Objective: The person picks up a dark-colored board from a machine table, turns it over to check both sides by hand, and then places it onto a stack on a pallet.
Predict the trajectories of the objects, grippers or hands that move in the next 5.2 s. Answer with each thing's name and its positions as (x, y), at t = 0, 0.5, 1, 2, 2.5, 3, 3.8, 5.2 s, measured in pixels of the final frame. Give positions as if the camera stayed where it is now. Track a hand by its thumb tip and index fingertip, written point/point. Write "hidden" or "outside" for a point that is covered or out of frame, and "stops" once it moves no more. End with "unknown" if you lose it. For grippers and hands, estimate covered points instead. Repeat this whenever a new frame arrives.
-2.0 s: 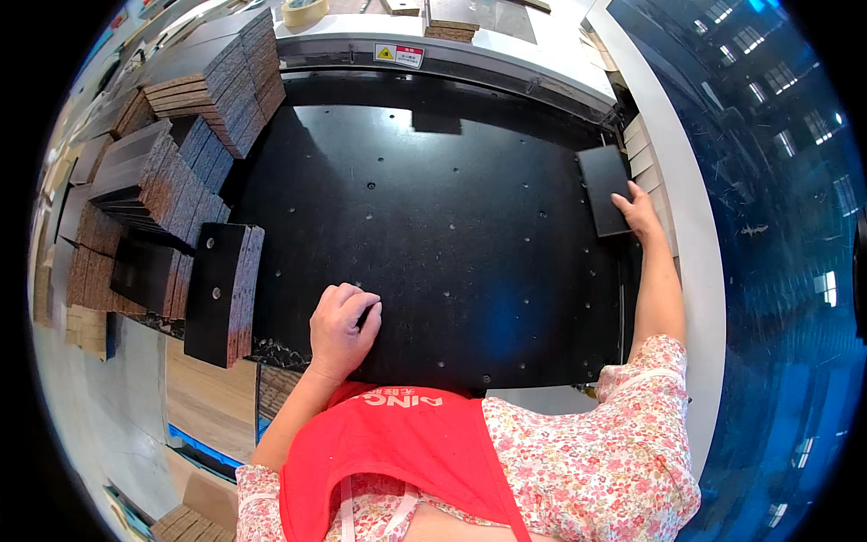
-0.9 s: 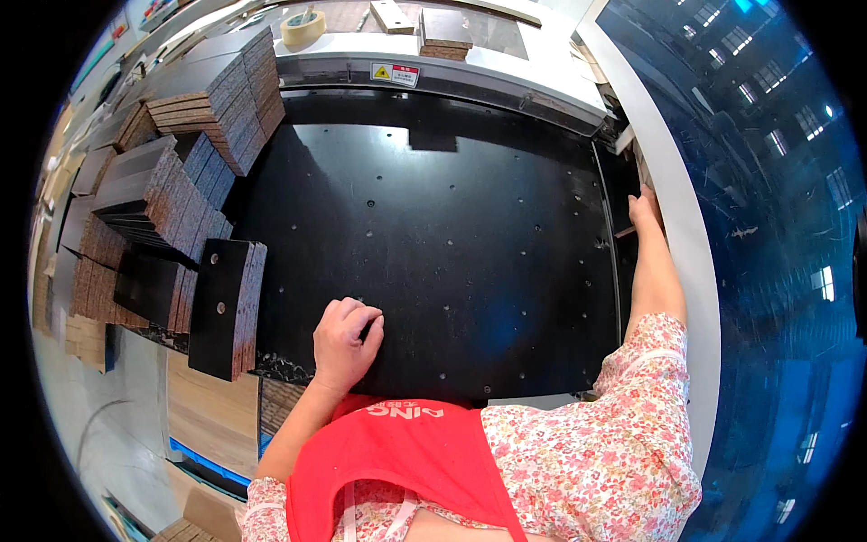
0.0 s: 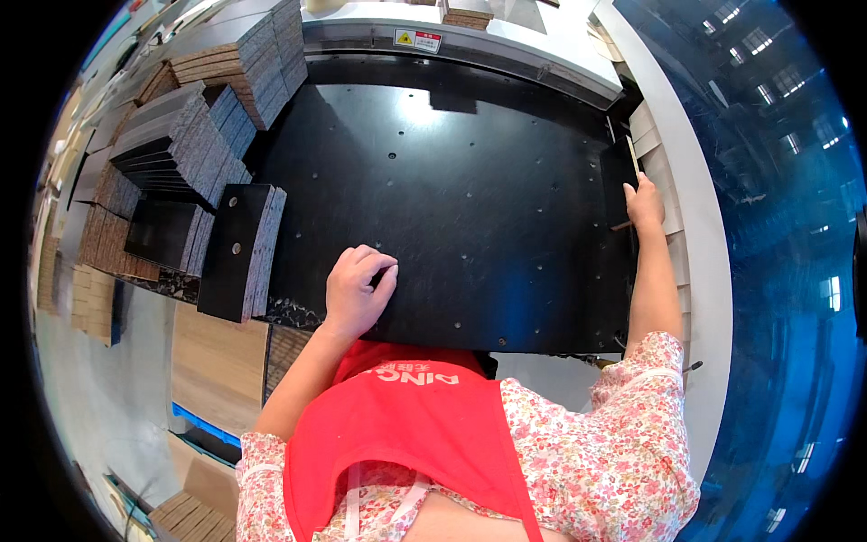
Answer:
plain black board: (618, 183) (569, 182) (543, 182) (484, 224) (451, 243) (422, 274) (420, 268) (437, 264)
left hand: (390, 268)/(390, 265) (377, 282)/(377, 279) (378, 284)/(379, 278) (380, 285)/(381, 280) (398, 270)/(416, 277) (367, 273)/(390, 294) (368, 281)/(390, 279) (355, 286)/(370, 264)
right hand: (623, 184)/(639, 178) (593, 184)/(582, 175) (570, 186)/(558, 177) (520, 219)/(525, 232) (486, 229)/(492, 241) (454, 267)/(459, 269) (449, 266)/(449, 266) (451, 286)/(428, 280)

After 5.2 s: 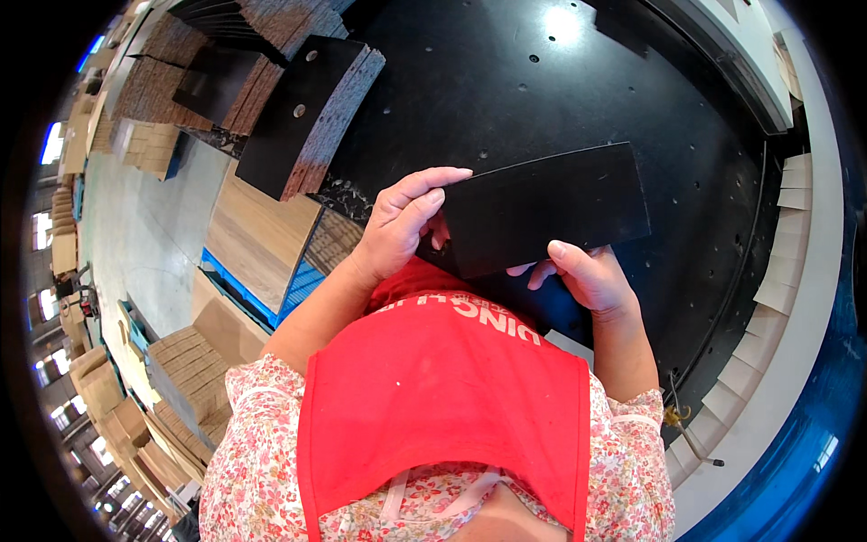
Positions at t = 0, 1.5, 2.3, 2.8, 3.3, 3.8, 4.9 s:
plain black board: (545, 207) (539, 202) (538, 203) (537, 202) (534, 199) (529, 194) (542, 180)
left hand: (436, 194)/(464, 174) (447, 193)/(464, 164) (408, 173)/(453, 164) (410, 168)/(457, 159) (431, 191)/(460, 165) (452, 204)/(463, 165) (472, 232)/(483, 177)
right hand: (551, 243)/(525, 220) (541, 250)/(525, 218) (542, 253)/(523, 230) (543, 251)/(523, 231) (564, 226)/(528, 211) (571, 209)/(536, 208) (565, 204)/(562, 204)

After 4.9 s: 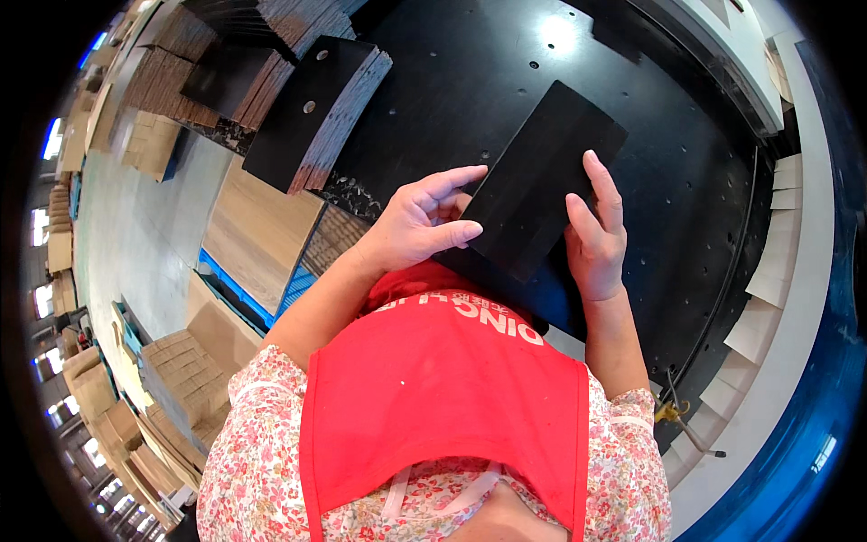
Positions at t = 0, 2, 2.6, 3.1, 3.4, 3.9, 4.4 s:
plain black board: (542, 179) (514, 195) (723, 186) (710, 175) (721, 181) (751, 153) (767, 138)
black board with two holes: hidden (663, 39) (663, 39) (662, 41) (641, 44) (568, 73) (556, 76)
left hand: (475, 227)/(486, 176) (483, 152)/(491, 174) (598, 95)/(601, 69) (639, 64)/(630, 25) (618, 62)/(611, 26) (509, 120)/(512, 80) (491, 125)/(499, 86)
right hand: (564, 202)/(562, 201) (550, 208)/(547, 195) (687, 199)/(668, 191) (629, 205)/(646, 192) (642, 200)/(659, 192) (692, 149)/(702, 148) (730, 138)/(736, 142)

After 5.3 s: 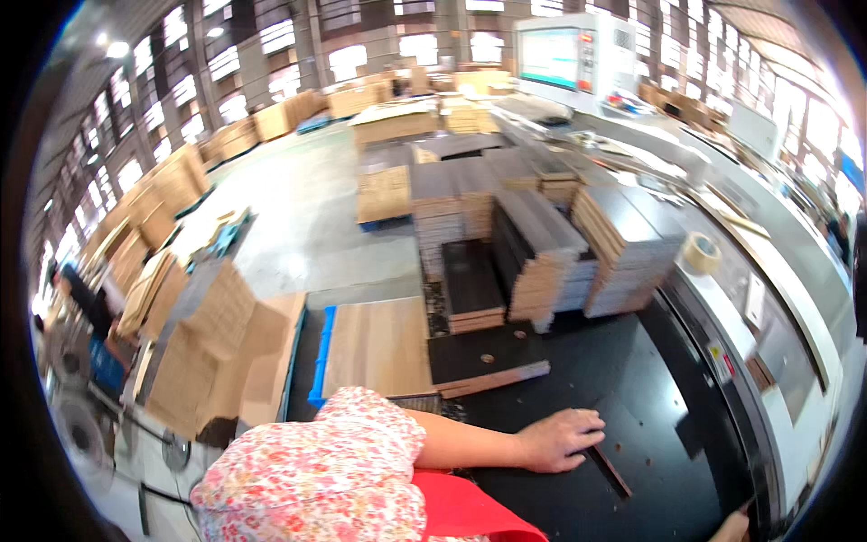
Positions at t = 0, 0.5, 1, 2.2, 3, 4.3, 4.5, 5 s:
black board with two holes: (614, 447) (615, 448) (626, 451) outside outside hidden hidden hidden
right hand: (758, 493)/(755, 521) (754, 501)/(748, 529) (646, 481)/(679, 462) outside unknown

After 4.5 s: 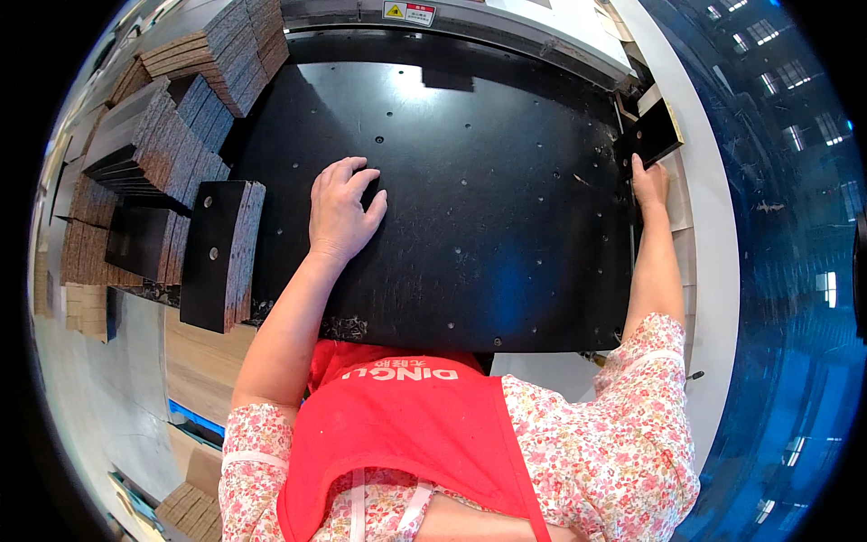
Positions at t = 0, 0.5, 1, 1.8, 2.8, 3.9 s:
black board with two holes: (648, 141) (640, 134) (622, 116) (551, 108) (222, 241) hidden
stack of black boards with two holes: (221, 255) (221, 255) (221, 255) (221, 255) (221, 255) (235, 282)
left hand: (376, 195)/(372, 175) (378, 196)/(373, 176) (379, 194)/(374, 176) (388, 193)/(379, 175) (256, 246)/(283, 225) (228, 315)/(224, 299)
right hand: (633, 153)/(640, 158) (631, 153)/(636, 152) (638, 143)/(638, 139) (578, 98)/(577, 93) (344, 173)/(338, 158) (268, 217)/(272, 204)

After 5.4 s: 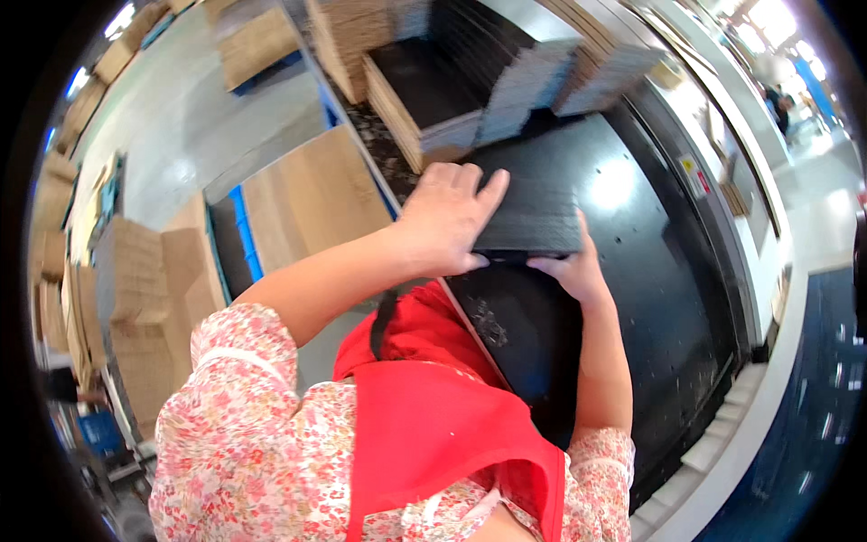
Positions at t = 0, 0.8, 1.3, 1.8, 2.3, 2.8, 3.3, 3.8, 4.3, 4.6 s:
stack of black boards with two holes: (515, 217) (346, 298) (339, 292) (323, 277) (305, 208) (328, 149) (335, 148) stops
left hand: (478, 263)/(499, 176) (333, 335)/(332, 255) (302, 333)/(324, 276) (294, 310)/(316, 273) (285, 232)/(304, 229) (318, 154)/(333, 158) (325, 152)/(341, 155) (334, 153)/(345, 157) (331, 149)/(337, 159) (332, 155)/(330, 160)
right hand: (529, 264)/(557, 202) (407, 285)/(417, 216) (382, 253)/(401, 224) (347, 231)/(375, 211) (490, 221)/(501, 193) (485, 222)/(495, 194) (486, 222)/(494, 195) unknown

